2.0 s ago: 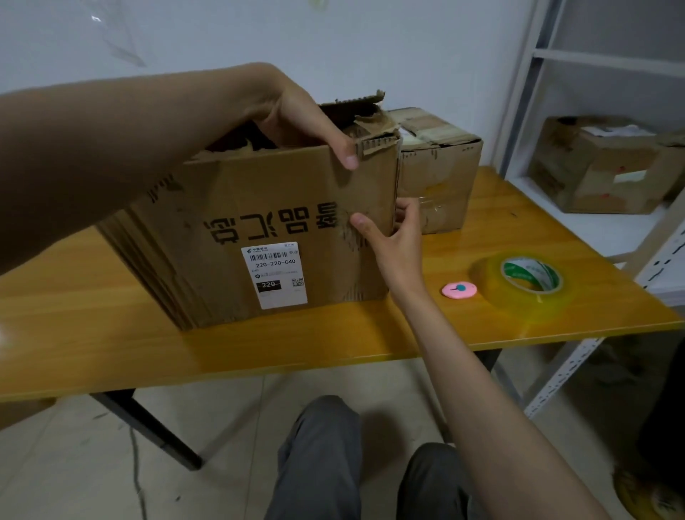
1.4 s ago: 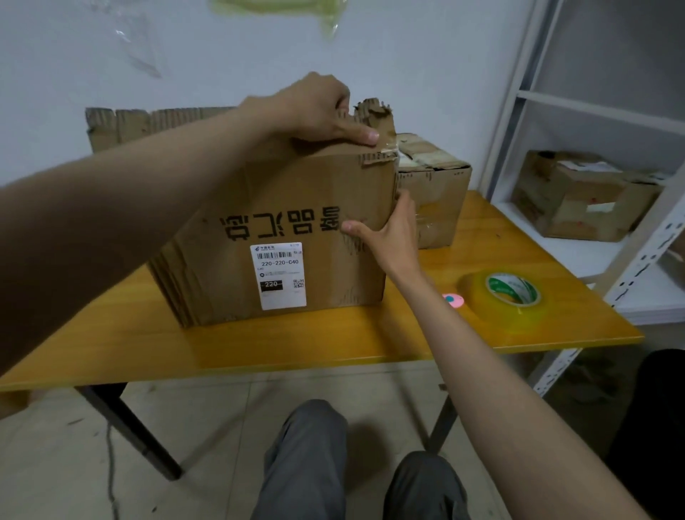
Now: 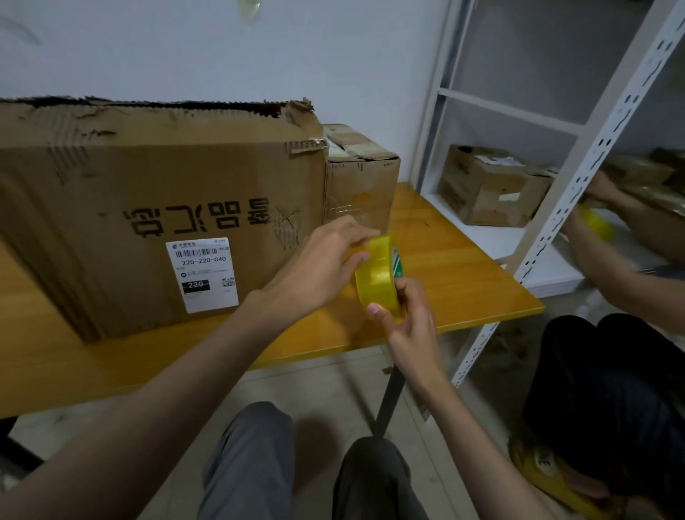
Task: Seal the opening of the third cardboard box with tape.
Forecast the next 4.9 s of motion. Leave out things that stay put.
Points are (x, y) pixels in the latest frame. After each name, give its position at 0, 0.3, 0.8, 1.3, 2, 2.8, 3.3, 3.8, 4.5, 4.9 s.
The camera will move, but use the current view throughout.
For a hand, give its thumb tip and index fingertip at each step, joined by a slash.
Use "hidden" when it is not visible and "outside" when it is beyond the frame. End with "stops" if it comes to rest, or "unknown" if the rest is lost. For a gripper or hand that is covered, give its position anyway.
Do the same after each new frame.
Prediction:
yellow packing tape roll: (379, 276) (374, 279) (375, 264) (320, 267) (300, 256) (304, 252) (296, 251) (295, 254) (303, 326) (301, 317)
left hand: (366, 250)/(379, 232) (363, 253)/(366, 251) (342, 146)/(348, 155) (287, 24)/(288, 38) (275, 73)/(275, 75) (262, 106)/(272, 119) (268, 126)/(275, 120) (310, 117)/(283, 145) (309, 148)/(304, 118) (307, 178)/(300, 111)
right hand: (369, 305)/(379, 294) (364, 308)/(374, 299) (375, 248)/(377, 263) (306, 258)/(309, 260) (278, 249)/(285, 242) (288, 240)/(302, 252) (286, 240)/(306, 263) (289, 239)/(290, 247) (299, 302)/(286, 318) (292, 277)/(281, 308)

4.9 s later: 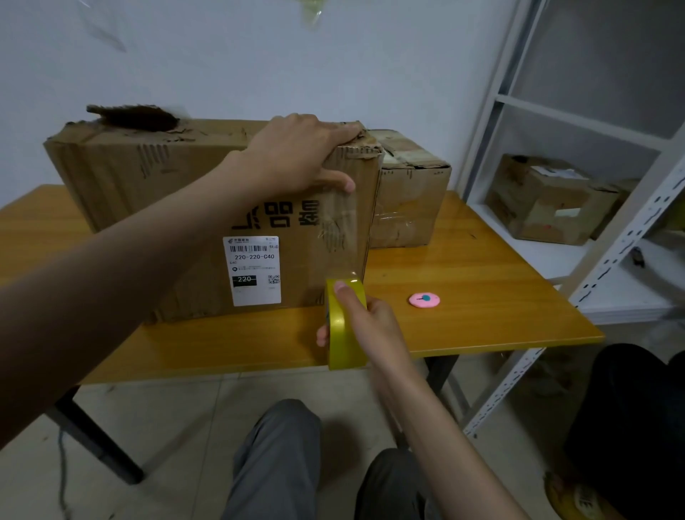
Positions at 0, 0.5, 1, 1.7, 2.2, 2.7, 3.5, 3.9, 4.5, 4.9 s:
large cardboard box with black Chinese lettering: (227, 220) (225, 215) (226, 217) (238, 219) (223, 212) (210, 206) (94, 253) (145, 331) (148, 352) (153, 347)
yellow packing tape roll: (346, 323) (339, 313) (339, 308) (337, 303) (332, 303) (324, 283) (259, 188) (253, 204) (262, 205) (317, 227)
left hand: (360, 184)/(358, 118) (343, 224)/(361, 130) (347, 198)/(337, 116) (323, 167)/(336, 136) unknown
right hand: (339, 281)/(324, 311) (324, 265)/(324, 294) (318, 268)/(328, 282) (301, 338)/(335, 303) (301, 340)/(322, 320) (302, 326)/(321, 313) (257, 197)/(281, 185) (268, 219)/(277, 187) (283, 208)/(296, 188) (337, 238)/(351, 208)

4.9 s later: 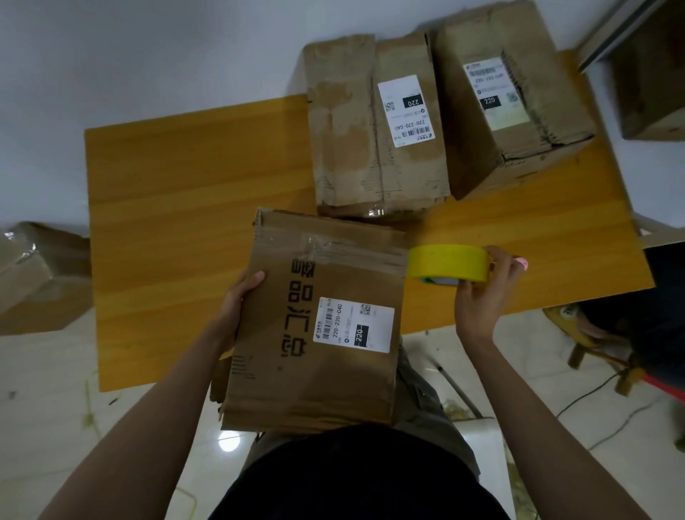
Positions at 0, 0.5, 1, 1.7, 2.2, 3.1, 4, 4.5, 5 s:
large cardboard box with black Chinese lettering: (316, 322) (320, 313) (324, 309) (307, 323) (370, 355) (333, 342) (335, 336) (338, 333) (320, 330)
yellow packing tape roll: (448, 264) (444, 257) (436, 259) (419, 256) (338, 222) (304, 213) (429, 215) (419, 222) (409, 225)
left hand: (267, 274)/(275, 278) (269, 265)/(278, 276) (310, 225)/(278, 226) (253, 237)/(261, 265) (308, 276)/(315, 292) (314, 264)/(309, 206) (311, 263)/(296, 196) (335, 225)/(292, 193) (295, 225)/(308, 238)
right hand: (470, 283)/(484, 251) (462, 275)/(474, 244) (420, 269)/(422, 261) (393, 266)/(383, 271) (353, 236)/(369, 236) (326, 226)/(340, 190) (461, 222)/(460, 186) (401, 238)/(409, 229) (376, 237)/(363, 239)

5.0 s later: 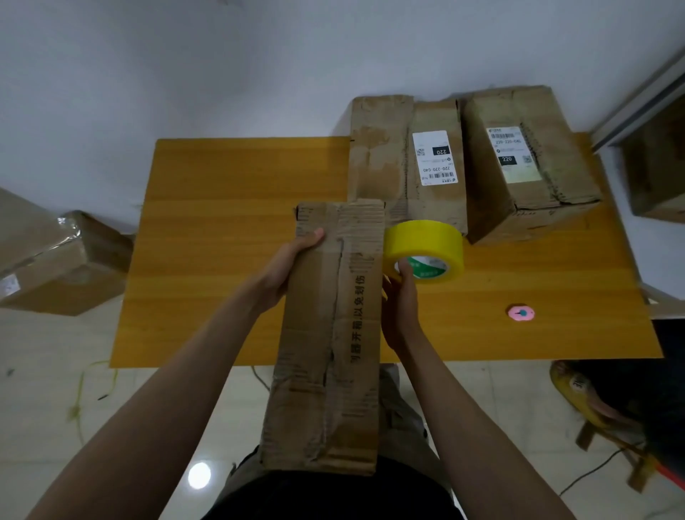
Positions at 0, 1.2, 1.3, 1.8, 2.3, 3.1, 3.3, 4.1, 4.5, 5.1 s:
yellow packing tape roll: (424, 251) (280, 249) (281, 248) (404, 264) (465, 272) (435, 284) (431, 283) (428, 274) (436, 257) (353, 222)
left hand: (325, 230)/(333, 247) (275, 278)/(272, 225) (278, 277)/(277, 224) (277, 273)/(281, 225) (277, 274)/(283, 226) (279, 267)/(284, 271) (274, 262)/(283, 287) (267, 268)/(275, 290) (267, 271)/(272, 288) (298, 263)/(291, 214)
right hand: (393, 256)/(380, 259) (286, 263)/(315, 241) (289, 262)/(318, 239) (422, 277)/(430, 243) (487, 288)/(491, 259) (440, 301)/(452, 295) (421, 293)/(437, 293) (409, 288)/(393, 291) (414, 271)/(413, 271) (364, 238)/(392, 208)

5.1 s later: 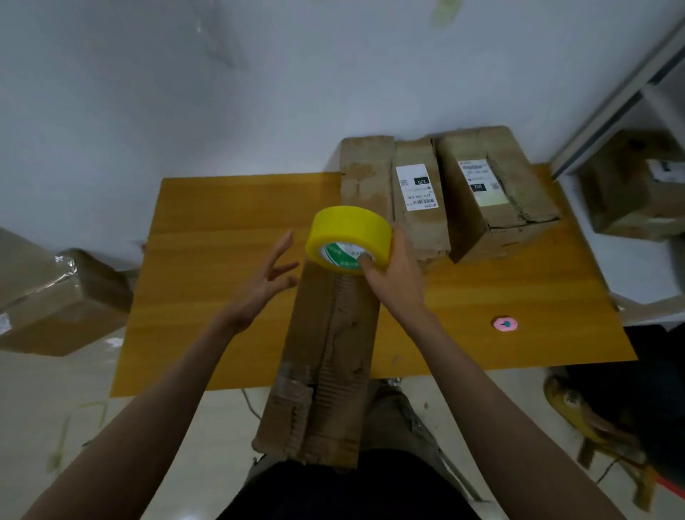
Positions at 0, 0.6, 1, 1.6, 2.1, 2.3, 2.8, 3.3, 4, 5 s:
large cardboard box with black Chinese lettering: (326, 348) (336, 346) (332, 344) (326, 338) (327, 339) (329, 338) (326, 338) (328, 340) (326, 329) (329, 333)
yellow packing tape roll: (349, 239) (357, 234) (378, 226) (353, 231) (359, 212) (367, 219) (366, 216) (344, 207) (334, 205) (319, 190)
left hand: (302, 277)/(294, 236) (347, 286)/(344, 229) (344, 280)/(344, 219) (365, 273)/(341, 205) (360, 275)/(334, 217) (360, 276)/(334, 215) (359, 276)/(332, 211) (362, 272)/(332, 224) (331, 199)/(321, 185) (311, 191)/(315, 196)
right hand: (359, 251)/(382, 227) (370, 243)/(388, 229) (393, 234)/(406, 215) (359, 233)/(372, 210) (359, 213)/(376, 187) (370, 221)/(380, 189) (368, 217)/(378, 184) (352, 215)/(358, 182) (378, 201)/(376, 195) (354, 266)/(381, 227)

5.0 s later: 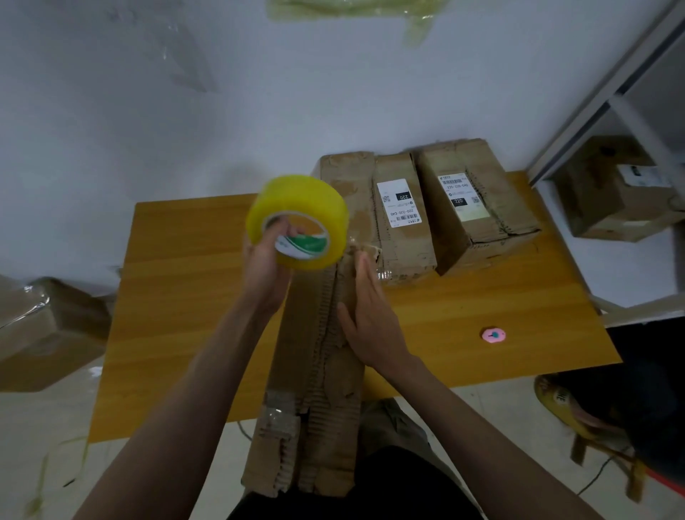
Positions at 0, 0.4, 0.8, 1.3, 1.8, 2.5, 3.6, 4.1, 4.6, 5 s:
large cardboard box with black Chinese lettering: (316, 370) (318, 371) (320, 375) (326, 374) (320, 370) (319, 360) (321, 364) (322, 356) (325, 365) (323, 369)
yellow packing tape roll: (298, 222) (302, 220) (317, 222) (302, 220) (346, 224) (438, 259) (408, 288) (406, 288) (408, 290) (419, 289)
small pink box cutter: (493, 335) (493, 335) (493, 335) (493, 335) (493, 335) (493, 335) (493, 335) (483, 313) (469, 284) (412, 283)
left hand: (290, 224)/(294, 227) (291, 214)/(298, 226) (308, 217)/(314, 223) (355, 300)/(336, 234) (345, 296)/(320, 241) (344, 296)/(323, 237) (404, 256)/(393, 261) (403, 252)/(385, 263) (407, 279)/(396, 277) (402, 271)/(395, 279)
right hand: (338, 296)/(364, 254) (339, 301)/(340, 267) (334, 244)/(350, 201) (312, 227)/(313, 191) (354, 236)/(332, 184) (447, 279)/(438, 233) (448, 329)/(457, 290) (480, 348)/(479, 339) (466, 288)/(458, 284) (405, 279)/(405, 283)

